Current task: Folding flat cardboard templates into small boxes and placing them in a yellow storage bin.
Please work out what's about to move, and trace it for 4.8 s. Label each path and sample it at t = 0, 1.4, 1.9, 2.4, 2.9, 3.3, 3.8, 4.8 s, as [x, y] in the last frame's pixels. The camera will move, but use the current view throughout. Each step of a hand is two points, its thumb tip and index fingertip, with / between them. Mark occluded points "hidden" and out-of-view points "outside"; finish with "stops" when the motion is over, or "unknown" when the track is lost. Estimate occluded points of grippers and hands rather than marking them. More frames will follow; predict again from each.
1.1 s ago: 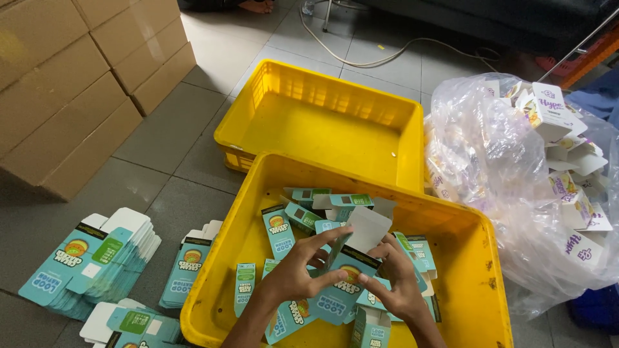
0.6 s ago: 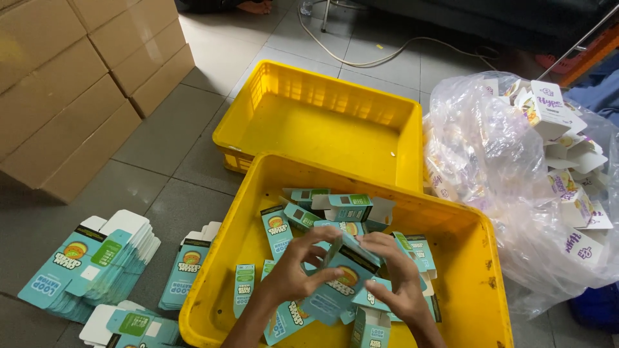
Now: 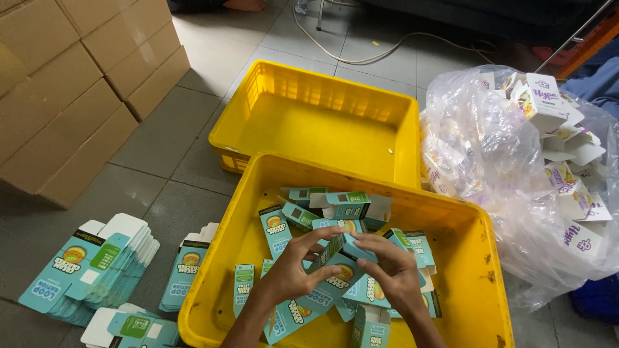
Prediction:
teal cardboard box with burger print: [338, 271] [339, 272] [339, 283] [338, 283] [340, 284] [342, 228] stops
teal cardboard box template with burger print: [188, 269] [188, 269] [188, 269] [188, 269] [188, 269] [188, 269] [190, 267] [337, 264]
left hand: [339, 274]/[344, 232] [346, 283]/[354, 239] [338, 265]/[345, 232] [337, 262]/[342, 244] [338, 263]/[340, 244] [226, 201]/[222, 180] [194, 258]/[177, 257] [337, 288]/[330, 269]
right hand: [359, 265]/[354, 247] [362, 264]/[363, 263] [355, 269]/[360, 242] [355, 263]/[355, 242] [358, 261]/[356, 245] [372, 246]/[393, 231] [358, 251]/[365, 247] [342, 282]/[347, 236]

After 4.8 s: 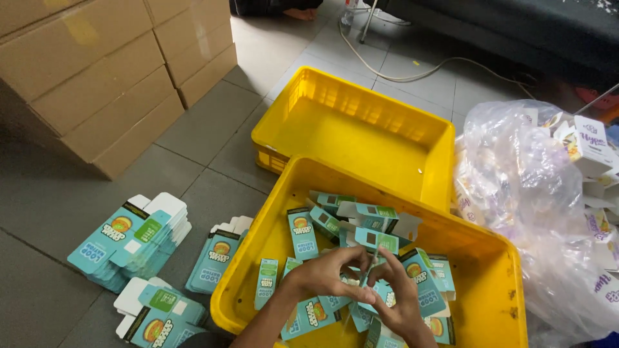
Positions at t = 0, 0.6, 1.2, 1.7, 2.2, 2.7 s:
teal cardboard box template with burger print: [367, 274] [357, 272] [380, 278] [381, 298] [367, 283] [371, 290]
left hand: [369, 296]/[361, 277] [364, 278]/[361, 261] [378, 271]/[379, 226] [375, 287]/[382, 258] [372, 280]/[375, 232] [378, 283]/[386, 234]
right hand: [369, 292]/[379, 247] [381, 270]/[386, 254] [391, 275]/[409, 236] [392, 291]/[397, 275] [390, 283]/[393, 270] [404, 274]/[397, 261]

